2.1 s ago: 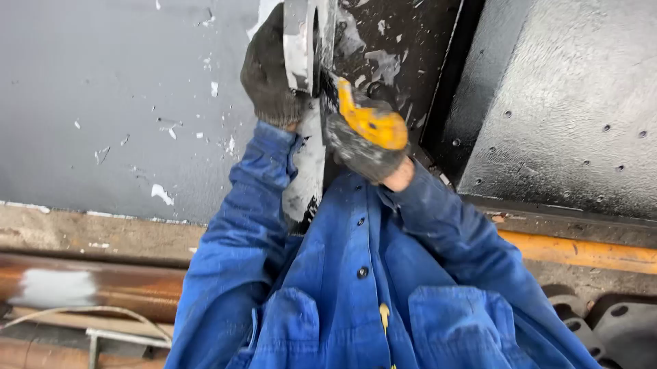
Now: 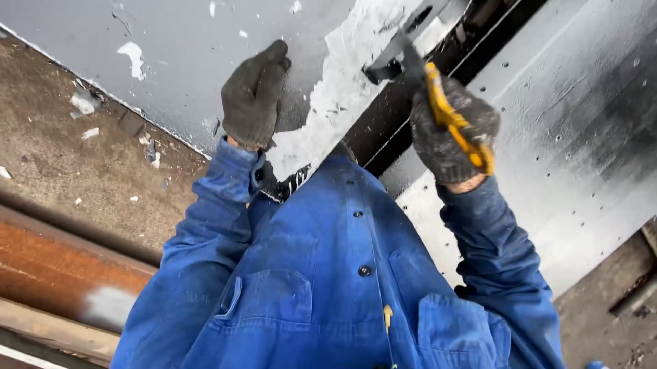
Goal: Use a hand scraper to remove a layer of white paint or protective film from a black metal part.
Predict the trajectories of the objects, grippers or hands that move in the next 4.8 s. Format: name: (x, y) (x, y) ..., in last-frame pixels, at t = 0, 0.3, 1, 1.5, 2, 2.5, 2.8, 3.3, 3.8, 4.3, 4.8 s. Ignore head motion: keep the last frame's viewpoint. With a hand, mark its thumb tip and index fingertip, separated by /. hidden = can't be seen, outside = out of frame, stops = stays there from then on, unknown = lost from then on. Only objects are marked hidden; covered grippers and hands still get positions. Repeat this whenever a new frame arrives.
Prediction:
yellow-handled scraper: (435, 90) (382, 110) (319, 179) (325, 172) (326, 172) (324, 170) (327, 171) (294, 102) (269, 54) (251, 26) (256, 32)
left hand: (276, 75)/(277, 54) (270, 84)/(269, 63) (305, 150)/(316, 165) (313, 137)/(312, 147) (313, 152)/(305, 148) (307, 147)/(305, 150) (312, 143)/(312, 143) (273, 78)/(287, 91) (245, 2)/(257, 17) (245, 8)/(252, 26) (239, 6)/(256, 22)
right hand: (435, 94)/(437, 76) (379, 121)/(382, 103) (316, 189)/(313, 151) (324, 180)/(314, 147) (323, 169)/(310, 146) (328, 170)/(315, 148) (332, 172)/(321, 147) (284, 95)/(266, 58) (282, 49)/(255, 7) (234, 4)/outside (259, 26)/outside

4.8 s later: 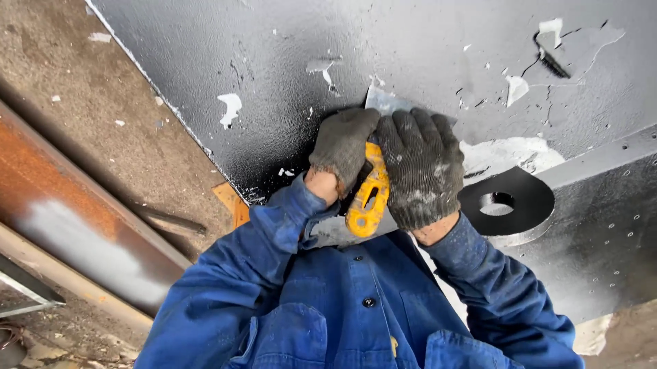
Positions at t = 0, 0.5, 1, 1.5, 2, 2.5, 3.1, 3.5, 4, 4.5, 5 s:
yellow-handled scraper: (374, 156) (364, 94) (376, 132) (371, 143) (390, 204) (386, 201) (368, 194) (371, 163) (388, 217) (419, 208) (431, 150)
left hand: (370, 121)/(374, 133) (366, 76)/(367, 70) (378, 114)/(371, 108) (370, 119)/(368, 120) (390, 171)/(387, 172) (398, 170)/(385, 181) (372, 169)/(368, 167) (367, 121)/(358, 125) (365, 171)/(344, 165) (408, 162)/(386, 178) (433, 93)/(417, 105)
right hand: (380, 158)/(383, 123) (362, 98)/(375, 65) (370, 136)/(390, 92) (376, 139)/(381, 105) (403, 207)/(416, 177) (392, 209)/(408, 178) (372, 198)/(389, 172) (387, 159)/(391, 137) (418, 271)/(424, 236) (433, 236)/(435, 214) (449, 199)/(444, 166)

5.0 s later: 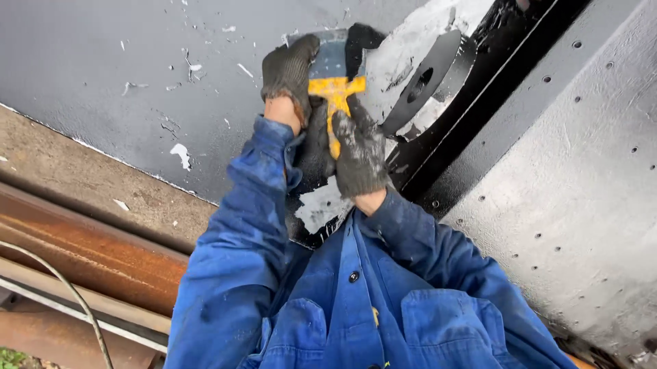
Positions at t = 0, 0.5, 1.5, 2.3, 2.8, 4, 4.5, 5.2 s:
yellow-handled scraper: (336, 89) (343, 98) (413, 29) (425, 6) (390, 52) outside outside outside
long strip of peeled paint: (361, 43) (354, 60) (402, 2) outside (374, 9) (403, 11) outside (185, 17)
left hand: (316, 45)/(313, 63) (331, 44)/(321, 68) outside outside (391, 20)/outside outside outside outside/(478, 25)
right hand: (345, 118)/(347, 94) (344, 127)/(332, 124) (384, 46)/(391, 25) (339, 100)/(344, 108) (484, 60)/(503, 28) outside (524, 18)/outside (603, 15)/(572, 0)

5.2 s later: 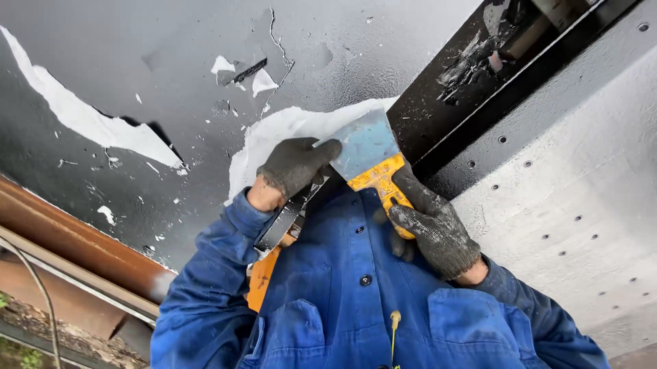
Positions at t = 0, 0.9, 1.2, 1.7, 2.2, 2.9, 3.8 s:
yellow-handled scraper: (377, 172) (363, 138) (362, 168) (365, 140) (362, 145) (391, 98) (401, 141)
left hand: (339, 146)/(328, 170) (346, 139)/(358, 110) (353, 161)/(367, 131) (363, 143)/(377, 124) (369, 136)/(390, 124) (403, 90)/(424, 72) (392, 141)/(418, 109)
right hand: (390, 208)/(390, 176) (363, 166)/(372, 147) (364, 188)/(370, 165) (362, 167)/(366, 154) (365, 164)/(369, 142) (391, 111)/(399, 98) (415, 168)/(414, 150)

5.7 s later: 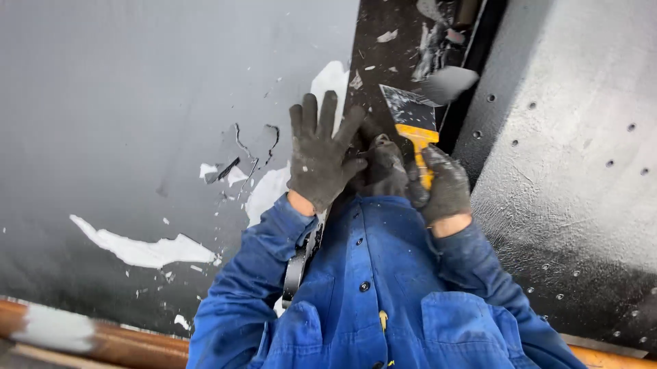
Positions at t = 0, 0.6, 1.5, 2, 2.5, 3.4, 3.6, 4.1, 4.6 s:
yellow-handled scraper: (417, 133) (356, 142) (346, 140) (346, 115) (347, 111) (333, 125) (356, 157) (358, 131) (353, 118)
left hand: (366, 168)/(358, 107) (363, 143)/(354, 100) (356, 140)/(346, 97) (348, 116)/(345, 82) (323, 110)/(336, 78) (322, 128)/(310, 107) (333, 159)/(323, 132) (348, 146)/(319, 120) (337, 136)/(312, 117)
right hand: (416, 164)/(412, 156) (370, 154)/(366, 145) (361, 169)/(359, 156) (361, 153)/(360, 134) (371, 147)/(360, 129) (358, 150)/(352, 142) (382, 166)/(371, 158) (401, 136)/(383, 132) (371, 106)/(360, 99)

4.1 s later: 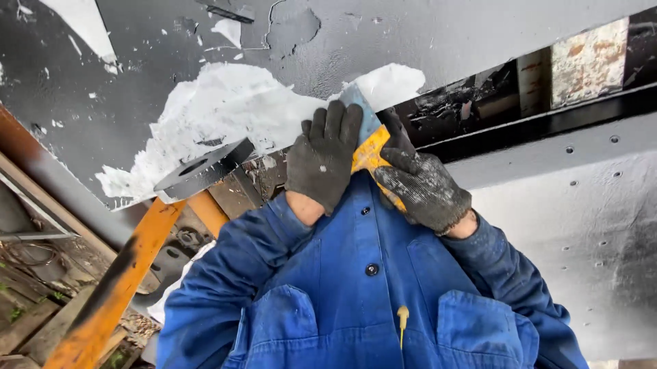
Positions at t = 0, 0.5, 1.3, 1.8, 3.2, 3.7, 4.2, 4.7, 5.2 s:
yellow-handled scraper: (369, 150) (376, 133) (365, 116) (361, 123) (344, 125) (329, 89) (301, 88) (341, 154) (293, 110)
broad dark paint flake: hidden hidden hidden hidden hidden hidden hidden (292, 115) (8, 246)
left hand: (346, 140)/(357, 105) (349, 123)/(356, 94) (360, 123)/(364, 83) (361, 126)/(380, 78) (324, 144)/(330, 95) (334, 107)/(318, 56) (299, 113)/(273, 51) (255, 110)/(217, 69) (76, 261)/(27, 284)
right hand: (386, 193)/(382, 178) (396, 146)/(396, 128) (374, 125)/(373, 115) (373, 133)/(369, 131) (359, 142)/(360, 125) (337, 109)/(333, 100) (330, 110)/(310, 90) (371, 166)/(353, 145) (318, 119)/(314, 100)

